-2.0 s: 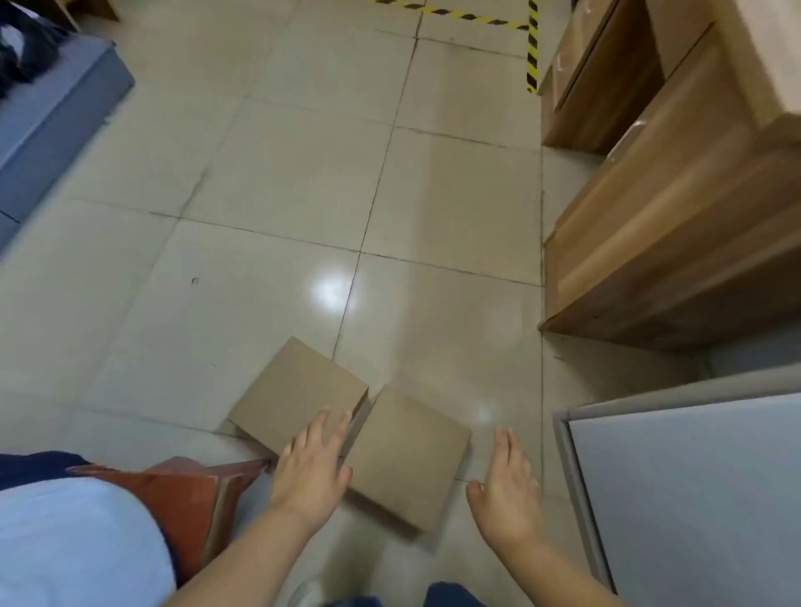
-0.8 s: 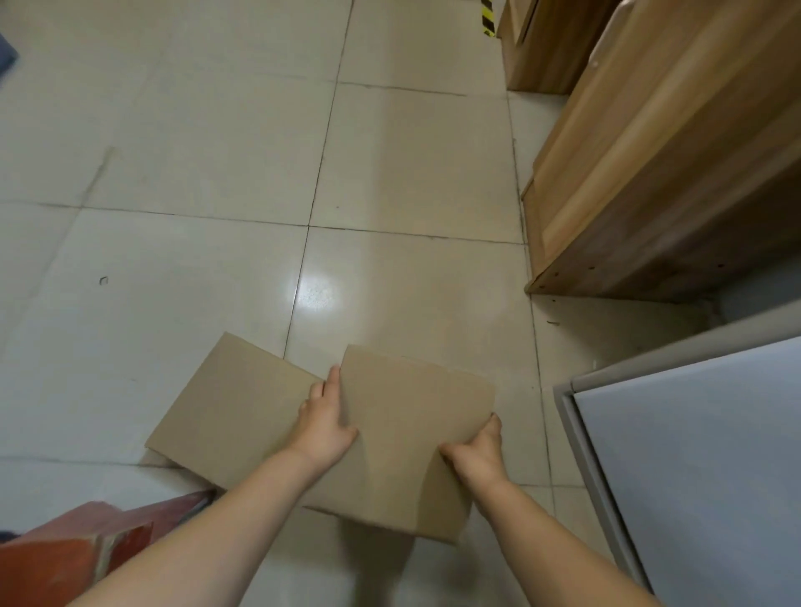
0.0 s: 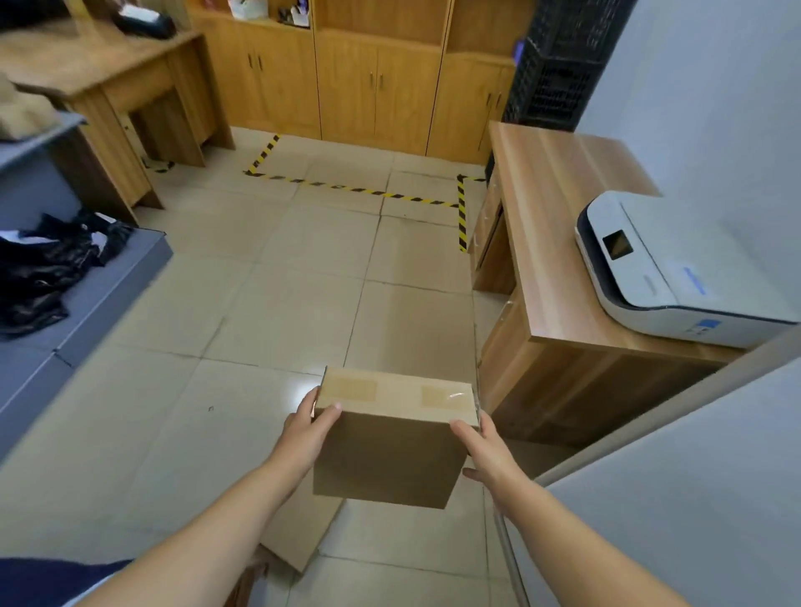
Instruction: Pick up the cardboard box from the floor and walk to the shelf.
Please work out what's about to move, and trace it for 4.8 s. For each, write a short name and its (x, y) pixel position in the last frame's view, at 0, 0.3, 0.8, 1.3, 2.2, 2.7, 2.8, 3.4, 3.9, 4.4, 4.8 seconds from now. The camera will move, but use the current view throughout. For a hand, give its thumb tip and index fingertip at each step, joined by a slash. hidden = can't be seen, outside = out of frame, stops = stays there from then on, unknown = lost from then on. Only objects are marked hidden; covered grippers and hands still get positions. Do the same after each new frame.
cardboard box with red sticker, labeled 菏泽: (394, 436) (373, 397) (366, 348) (391, 264) (471, 314) (384, 303) (350, 281) (332, 154) (429, 79) (455, 48) (436, 25)
left hand: (338, 402)/(328, 385) (269, 356)/(291, 351) (228, 277)/(253, 275) (273, 309)/(244, 271) (268, 316)/(262, 221) (144, 373)/(190, 223) (143, 350)/(170, 215) (230, 245)/(208, 182) (368, 156)/(324, 91) (410, 108)/(375, 54) (401, 77)/(397, 45)
right hand: (452, 421)/(463, 407) (477, 366)/(469, 372) (502, 306)/(485, 331) (494, 336)/(506, 304) (725, 214)/(715, 115) (614, 177)/(669, 120) (565, 192)/(653, 138) (373, 316)/(488, 202) (450, 188)/(506, 119) (469, 133)/(508, 72) (453, 92)/(481, 50)

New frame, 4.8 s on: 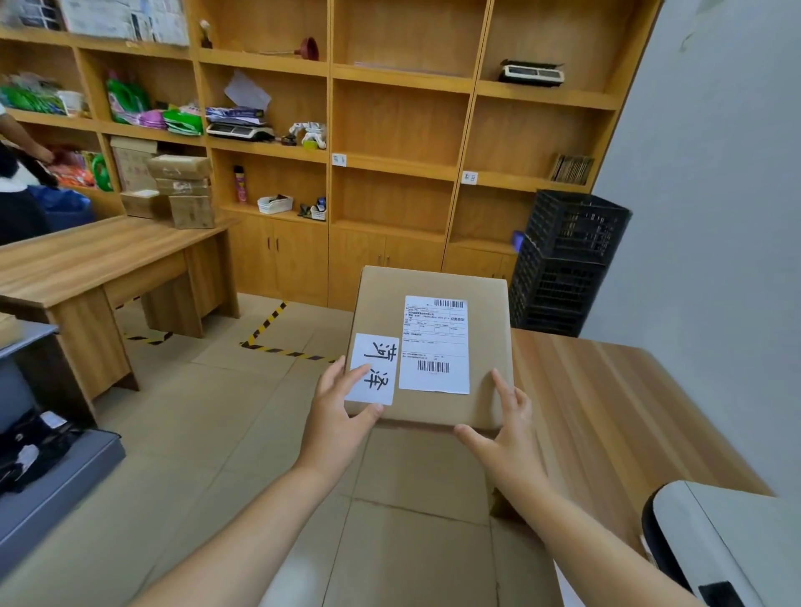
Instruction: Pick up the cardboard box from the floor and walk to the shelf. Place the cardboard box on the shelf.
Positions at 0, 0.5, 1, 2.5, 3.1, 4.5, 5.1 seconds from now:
cardboard box with red sticker, labeled 菏泽: (428, 347) (405, 270) (432, 233) (390, 185) (371, 172) (347, 142) (348, 137)
left hand: (378, 405)/(373, 368) (371, 309)/(369, 283) (410, 260)/(410, 242) (377, 202)/(374, 192) (362, 186)/(355, 175) (335, 156)/(329, 143) (338, 151)/(336, 141)
right hand: (455, 427)/(492, 370) (418, 319)/(447, 283) (443, 267)/(464, 243) (398, 205)/(410, 191) (380, 190)/(388, 177) (350, 159)/(359, 147) (352, 153)/(360, 142)

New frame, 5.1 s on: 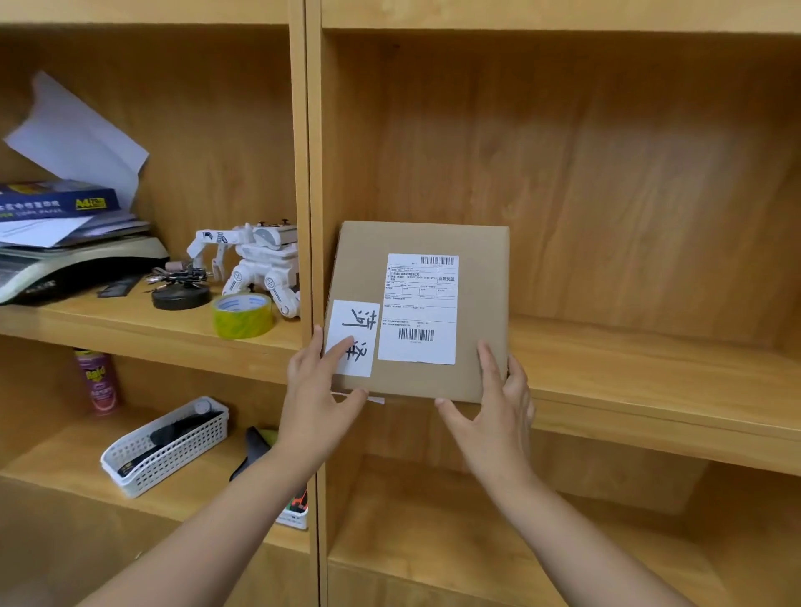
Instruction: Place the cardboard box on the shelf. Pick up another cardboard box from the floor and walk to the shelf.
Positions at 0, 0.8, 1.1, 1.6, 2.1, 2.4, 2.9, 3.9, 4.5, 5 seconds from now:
cardboard box with red sticker, labeled 菏泽: (417, 312) (406, 309) (405, 302) (401, 300) (391, 308) (391, 308) hidden hidden hidden hidden
left hand: (363, 386)/(352, 335) (353, 335)/(364, 302) (343, 338)/(360, 289) (344, 326)/(359, 281) (429, 370)/(453, 328) (524, 457)/(552, 422) outside unknown
right hand: (437, 398)/(482, 338) (439, 327)/(443, 303) (436, 318)/(439, 297) (435, 316)/(439, 292) (477, 377)/(496, 327) (586, 488)/(624, 437) outside unknown

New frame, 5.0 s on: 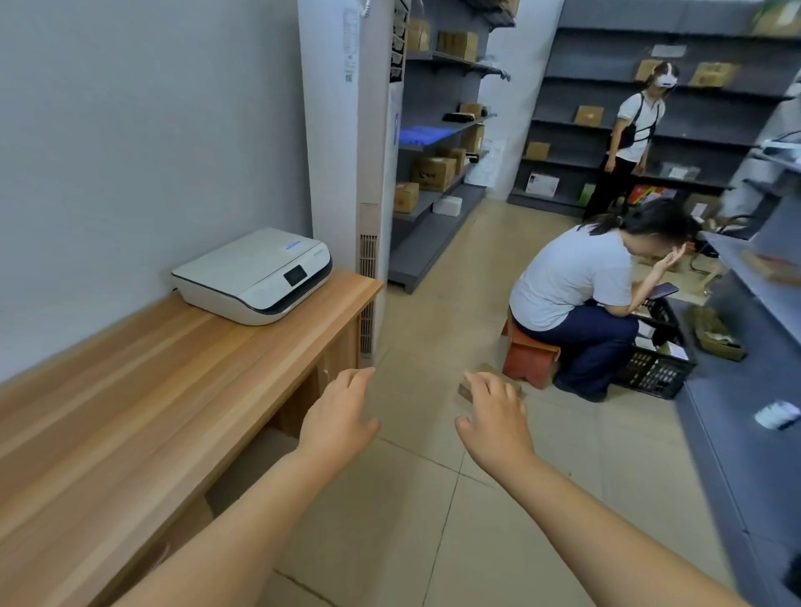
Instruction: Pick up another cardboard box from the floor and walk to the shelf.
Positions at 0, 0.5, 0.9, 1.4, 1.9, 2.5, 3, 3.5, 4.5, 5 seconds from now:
cardboard box labeled 枣庄: (482, 392) (482, 392) (482, 392) (482, 392) (482, 392) (482, 392) (482, 392) (486, 391) (476, 365) (481, 289)
left hand: (377, 414)/(371, 360) (430, 334)/(428, 300) (435, 284)/(435, 260) (464, 279)/(466, 262) (487, 267)/(486, 255) (486, 276)/(488, 268) (485, 323)/(486, 316) (471, 369)/(473, 363) (462, 342)/(461, 335) (465, 265)/(460, 259)
right hand: (463, 411)/(468, 367) (501, 339)/(509, 312) (491, 293)/(501, 274) (517, 290)/(525, 279) (536, 282)/(541, 276) (522, 291)/(530, 289) (513, 335)/(519, 334) (501, 384)/(505, 380) (495, 351)/(502, 349) (502, 271)/(502, 270)

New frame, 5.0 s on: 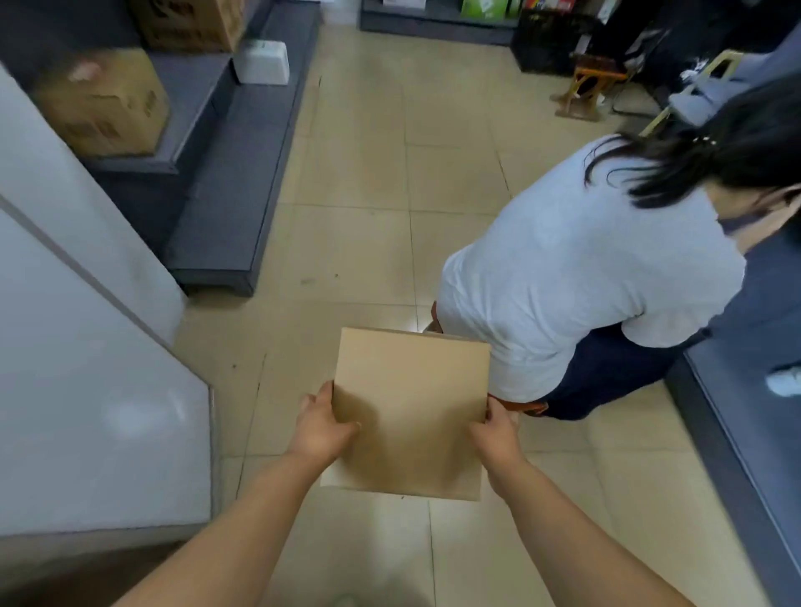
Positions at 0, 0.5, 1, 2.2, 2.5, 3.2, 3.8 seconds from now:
cardboard box labeled 枣庄: (408, 413) (335, 324) (296, 284) (304, 173) (355, 189) (296, 160) (91, 83)
left hand: (355, 426)/(331, 383) (201, 313)/(176, 282) outside/(61, 246) (84, 249)/outside (115, 261)/outside outside outside
right hand: (471, 429)/(465, 402) (420, 320)/(416, 308) (451, 199)/(431, 244) (543, 81)/(546, 28) outside outside (223, 153)/outside

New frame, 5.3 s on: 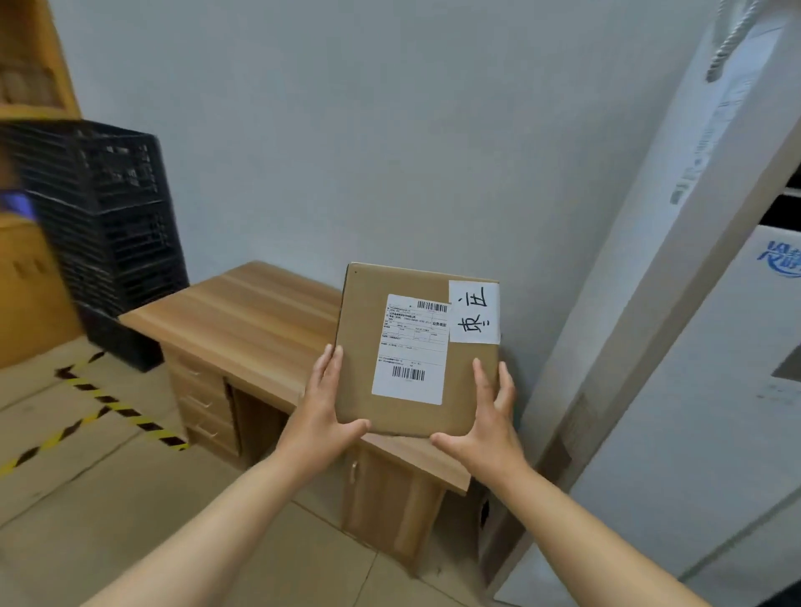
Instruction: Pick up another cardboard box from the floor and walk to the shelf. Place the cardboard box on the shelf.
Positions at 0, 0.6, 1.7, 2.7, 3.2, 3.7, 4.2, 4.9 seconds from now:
cardboard box labeled 枣庄: (417, 350) (143, 302) outside outside outside outside outside outside
left hand: (371, 418)/(335, 341) (110, 384)/(58, 312) outside outside outside outside outside outside
right hand: (427, 433)/(480, 354) (175, 375)/(213, 294) (37, 261)/(42, 199) outside outside outside outside outside

